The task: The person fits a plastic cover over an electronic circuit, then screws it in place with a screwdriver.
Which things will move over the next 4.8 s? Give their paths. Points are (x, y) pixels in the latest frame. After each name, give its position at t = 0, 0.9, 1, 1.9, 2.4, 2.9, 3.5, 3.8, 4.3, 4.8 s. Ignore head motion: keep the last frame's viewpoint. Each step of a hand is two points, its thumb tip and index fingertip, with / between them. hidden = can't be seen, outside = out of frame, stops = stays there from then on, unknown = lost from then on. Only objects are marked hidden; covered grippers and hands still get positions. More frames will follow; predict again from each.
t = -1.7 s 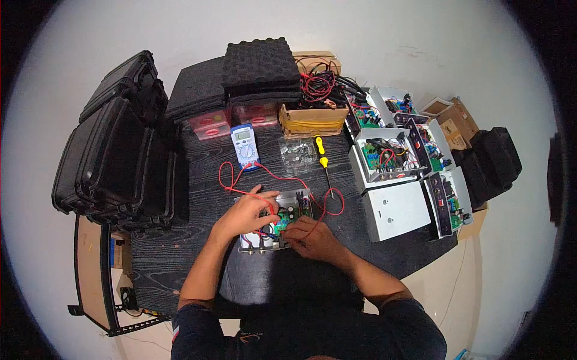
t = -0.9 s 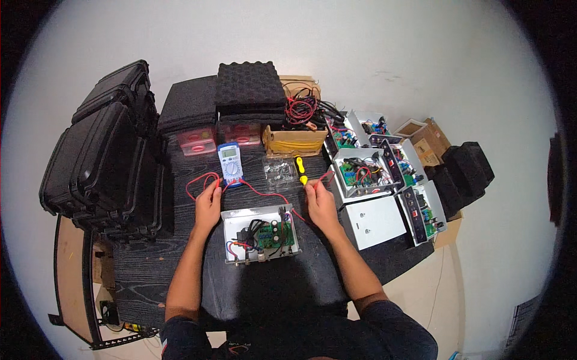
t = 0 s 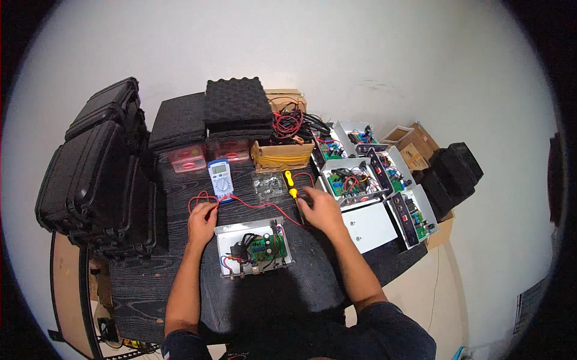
white plastic cover: (370, 227) (359, 228) (358, 228) (265, 224) (250, 229) (251, 226) (251, 224) (252, 224) (253, 235) (256, 236)
left hand: (215, 211)/(215, 204) (346, 255)/(328, 228) (344, 256)/(326, 227) (235, 262)/(210, 218) (218, 254)/(199, 222) (215, 248)/(209, 225) (213, 246)/(207, 223) (214, 245)/(205, 223) (228, 241)/(206, 216) (225, 245)/(212, 218)
right hand: (302, 200)/(308, 191) (378, 228)/(385, 220) (376, 229)/(384, 221) (303, 250)/(311, 216) (299, 240)/(298, 214) (298, 233)/(296, 212) (299, 229)/(294, 204) (281, 228)/(281, 207) (276, 231)/(283, 206) (288, 241)/(286, 214)

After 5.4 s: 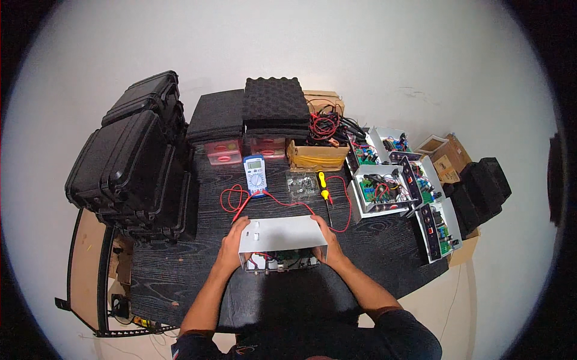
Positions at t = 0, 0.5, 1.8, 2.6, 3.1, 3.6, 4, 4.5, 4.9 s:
left hand: (252, 245)/(248, 220) (250, 243)/(242, 219) (252, 240)/(249, 219) (256, 246)/(247, 219) (258, 247)/(247, 218) (253, 244)/(246, 217) (254, 253)/(246, 217) (253, 270)/(247, 219) (253, 270)/(247, 219)
right hand: (308, 239)/(315, 215) (312, 234)/(315, 214) (319, 234)/(318, 212) (314, 240)/(317, 214) (317, 243)/(313, 214) (316, 243)/(311, 214) (313, 240)/(313, 210) (316, 245)/(316, 207) (324, 265)/(319, 211)

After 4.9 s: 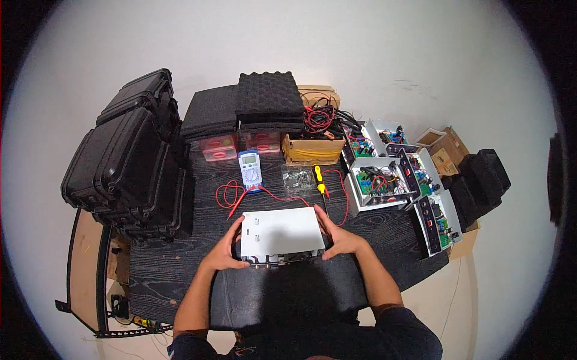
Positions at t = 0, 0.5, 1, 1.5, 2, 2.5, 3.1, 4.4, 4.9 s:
white plastic cover: (281, 231) (282, 234) (282, 235) (283, 237) (285, 236) (285, 236) (287, 205) (278, 205) (278, 204)
chassis with green circuit board: (283, 259) (283, 259) (283, 259) (283, 259) hidden hidden (293, 241) (282, 242) (281, 243)

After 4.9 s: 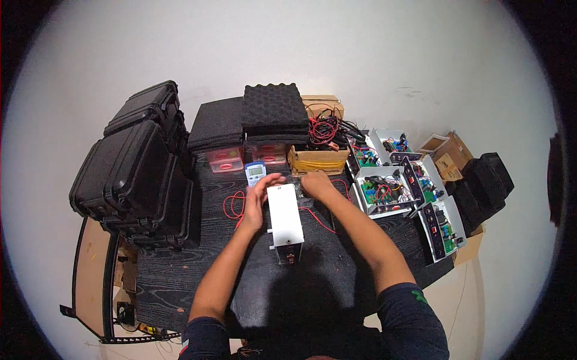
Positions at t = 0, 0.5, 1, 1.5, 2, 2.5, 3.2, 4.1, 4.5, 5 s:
left hand: (250, 185)/(277, 174) (265, 170)/(289, 178) (256, 196)/(267, 176) (295, 243)/(297, 225) stops
right hand: (306, 183)/(307, 184) (282, 181)/(281, 177) (286, 189)/(283, 184) (281, 191)/(280, 183) (281, 191)/(282, 183) (300, 183)/(303, 182) (302, 192)/(300, 190) (291, 242)/(288, 236) stops

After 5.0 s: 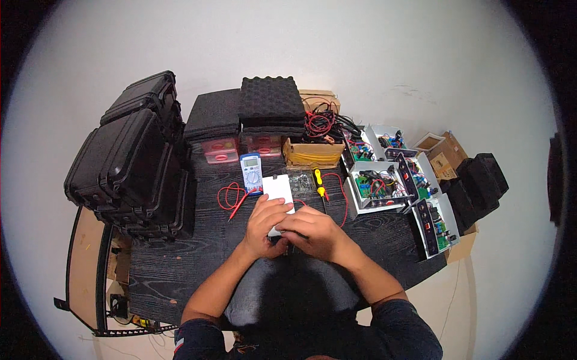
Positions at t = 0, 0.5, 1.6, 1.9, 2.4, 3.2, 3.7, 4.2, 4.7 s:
yellow and black screwdriver: (320, 190) (320, 190) (313, 190) (304, 194) (289, 192) (290, 199) (282, 198) (284, 202) (290, 202)
right hand: (287, 237)/(283, 230) (305, 182)/(314, 182) (319, 192)/(316, 149) (308, 197)/(305, 156) (289, 198)/(282, 167) (276, 208)/(279, 178) (281, 212)/(278, 180) (279, 215)/(280, 184) (276, 215)/(277, 183)

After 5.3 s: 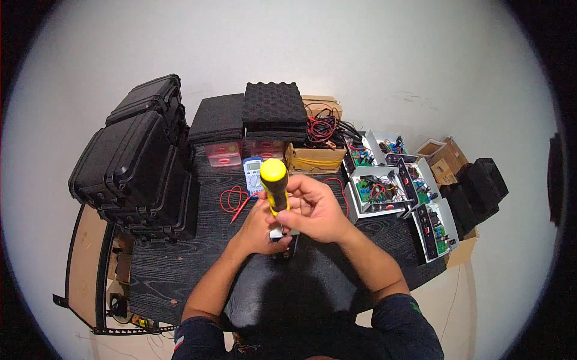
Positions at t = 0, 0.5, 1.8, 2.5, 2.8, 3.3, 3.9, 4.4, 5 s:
yellow and black screwdriver: (279, 203) (292, 204) (288, 140) (292, 137) (286, 141) (279, 139) (283, 139) (281, 139) (276, 140)
right hand: (277, 220)/(275, 191) (281, 212)/(278, 181) (284, 131)/(289, 125) (281, 134)/(283, 123) (281, 137)/(276, 125) (276, 136)/(273, 130) (273, 138)/(276, 128) (272, 141)/(281, 129) (272, 141)/(275, 129)

